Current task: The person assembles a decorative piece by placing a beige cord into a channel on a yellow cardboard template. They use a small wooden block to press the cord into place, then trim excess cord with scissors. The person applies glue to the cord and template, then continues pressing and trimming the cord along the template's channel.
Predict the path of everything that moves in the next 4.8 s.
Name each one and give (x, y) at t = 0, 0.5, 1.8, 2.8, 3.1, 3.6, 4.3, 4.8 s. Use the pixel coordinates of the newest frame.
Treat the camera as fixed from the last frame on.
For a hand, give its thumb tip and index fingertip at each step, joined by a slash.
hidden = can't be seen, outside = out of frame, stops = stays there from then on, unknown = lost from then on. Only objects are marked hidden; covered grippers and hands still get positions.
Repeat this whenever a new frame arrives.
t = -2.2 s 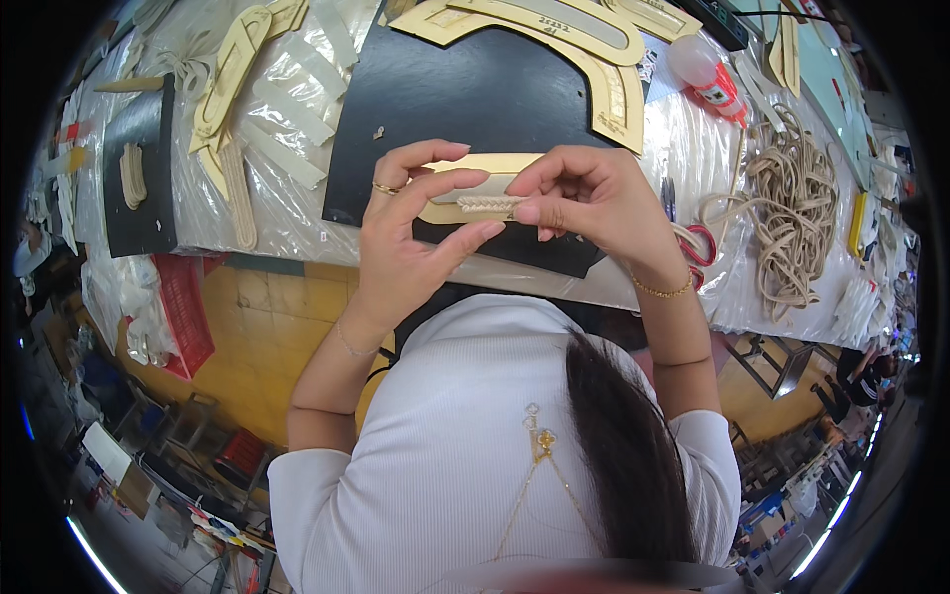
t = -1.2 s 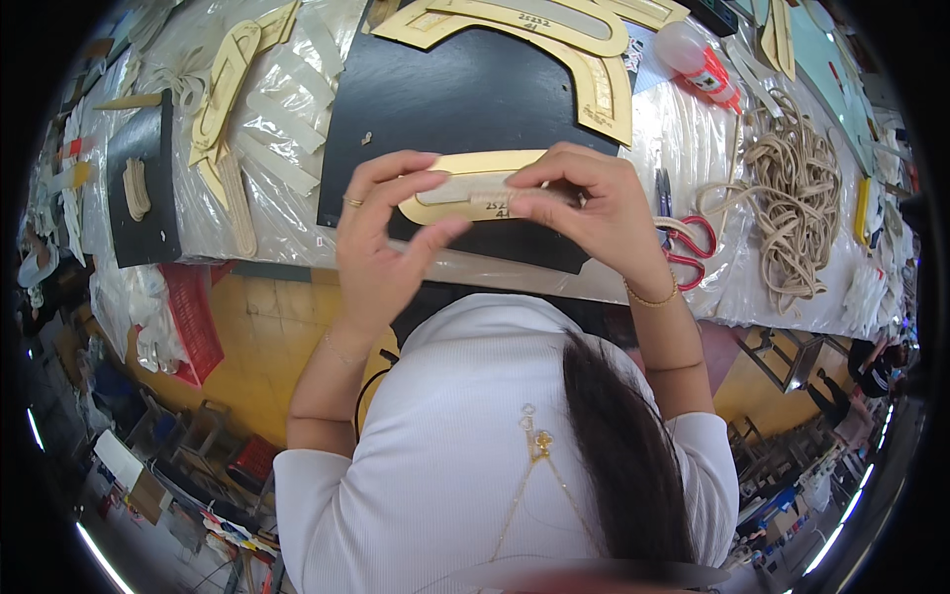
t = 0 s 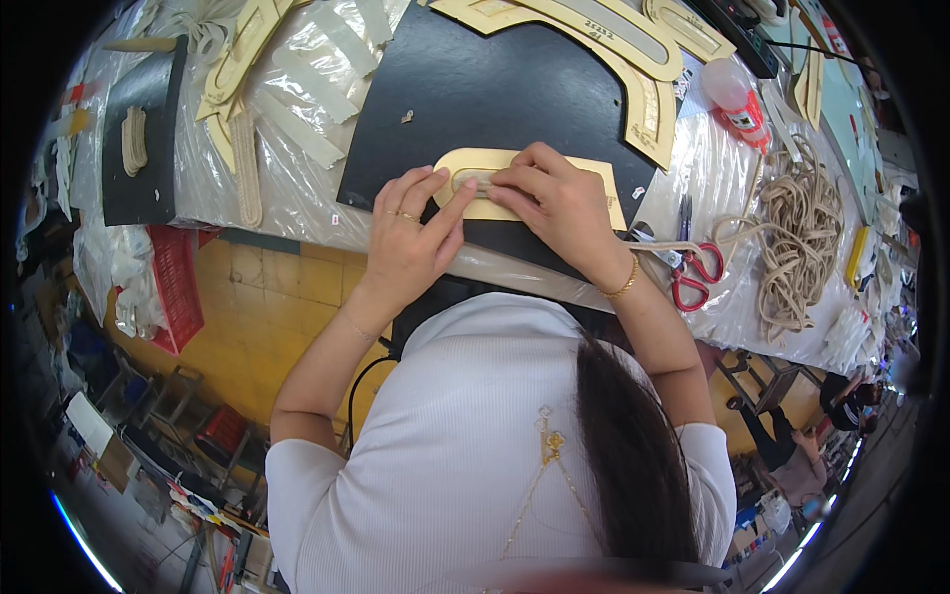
yellow cardboard slotted template: (512, 186) (514, 186) (534, 185) (550, 183) (548, 196) (528, 221) (537, 212) (515, 233)
short beige braided cord: (484, 187) (485, 186) (568, 191) (608, 195) (614, 198) (612, 207) (634, 188) (596, 222)
red-handled scissors: (680, 263) (680, 263) (680, 263) (680, 263) (667, 260) (673, 275) (682, 276) (645, 235)
left hand: (452, 220)/(475, 183) (453, 224)/(475, 183) (510, 233)/(523, 183) (549, 219)/(566, 167) (553, 201)/(549, 151) (567, 212)/(560, 194) (578, 188)/(565, 163) (571, 218)/(564, 191)
right hand: (491, 194)/(500, 185) (492, 196)/(498, 187) (600, 202)/(605, 194) (613, 197)/(630, 178) (688, 292)/(697, 276) (691, 305)/(703, 275) (664, 326)/(685, 268) (624, 300)/(663, 224)

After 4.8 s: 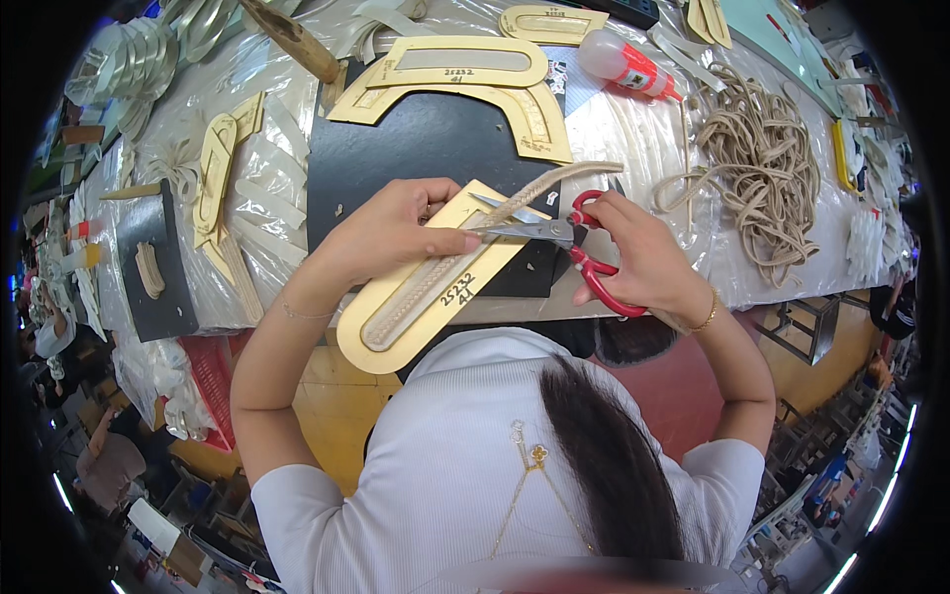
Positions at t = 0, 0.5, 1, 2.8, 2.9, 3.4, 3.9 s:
yellow cardboard slotted template: (426, 276) (432, 278) (438, 280) (491, 233) stops
short beige braided cord: (463, 245) (461, 243) (439, 282) (482, 240) stops
red-handled scissors: (566, 235) (553, 230) (566, 243) (589, 91) stops
long knotted beige cord: hidden hidden hidden (883, 157) (738, 81) (585, 164) (557, 160)
left hand: (476, 247)/(474, 226) (480, 253)/(478, 222) (470, 262)/(467, 230) (458, 160)/(451, 106) (505, 158)/(505, 107) (483, 141)/(505, 143) (478, 124)/(495, 123)
right hand: (568, 302)/(584, 217) (554, 300)/(575, 217) (549, 295)/(589, 252) unknown

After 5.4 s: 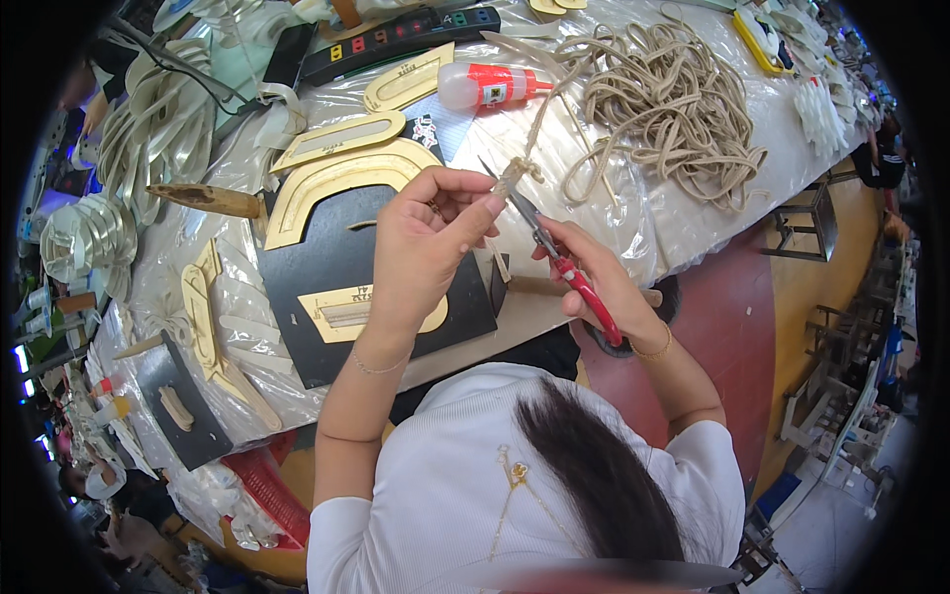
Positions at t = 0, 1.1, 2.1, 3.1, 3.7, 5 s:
red-handled scissors: (552, 249) (567, 245) (552, 238) (524, 249) (588, 237) (557, 266)
long knotted beige cord: (514, 172) (534, 202) (503, 205) (485, 214) (509, 195) (494, 190)
left hand: (492, 199)/(489, 181) (516, 205)/(519, 193) (490, 210)/(488, 203) (473, 214)/(471, 214) (490, 210)/(487, 207) (505, 243)/(496, 231)
right hand: (552, 316)/(532, 218) (556, 307)/(540, 223) (536, 291)/(528, 221) (522, 308)/(515, 230) (567, 279)/(582, 216) (568, 350)/(537, 228)

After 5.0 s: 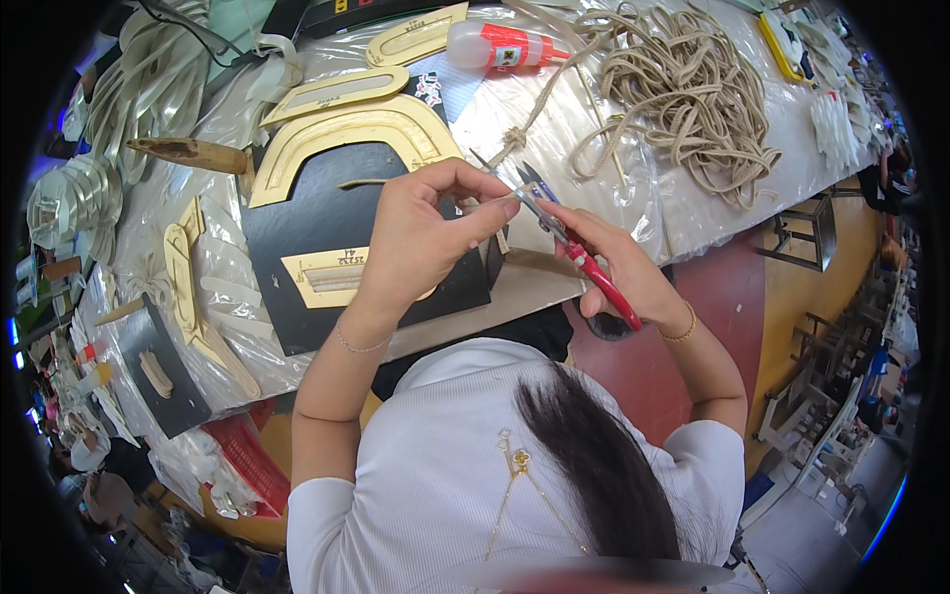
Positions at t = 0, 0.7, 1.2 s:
red-handled scissors: (567, 242) (616, 238) (622, 233)
long knotted beige cord: (502, 154) (509, 153) (421, 179)
left hand: (508, 213)/(500, 198) (500, 190)/(485, 147) (355, 173)/(351, 129)
right hand: (568, 333)/(542, 199) (594, 285)/(613, 209) (599, 202)/(598, 150)

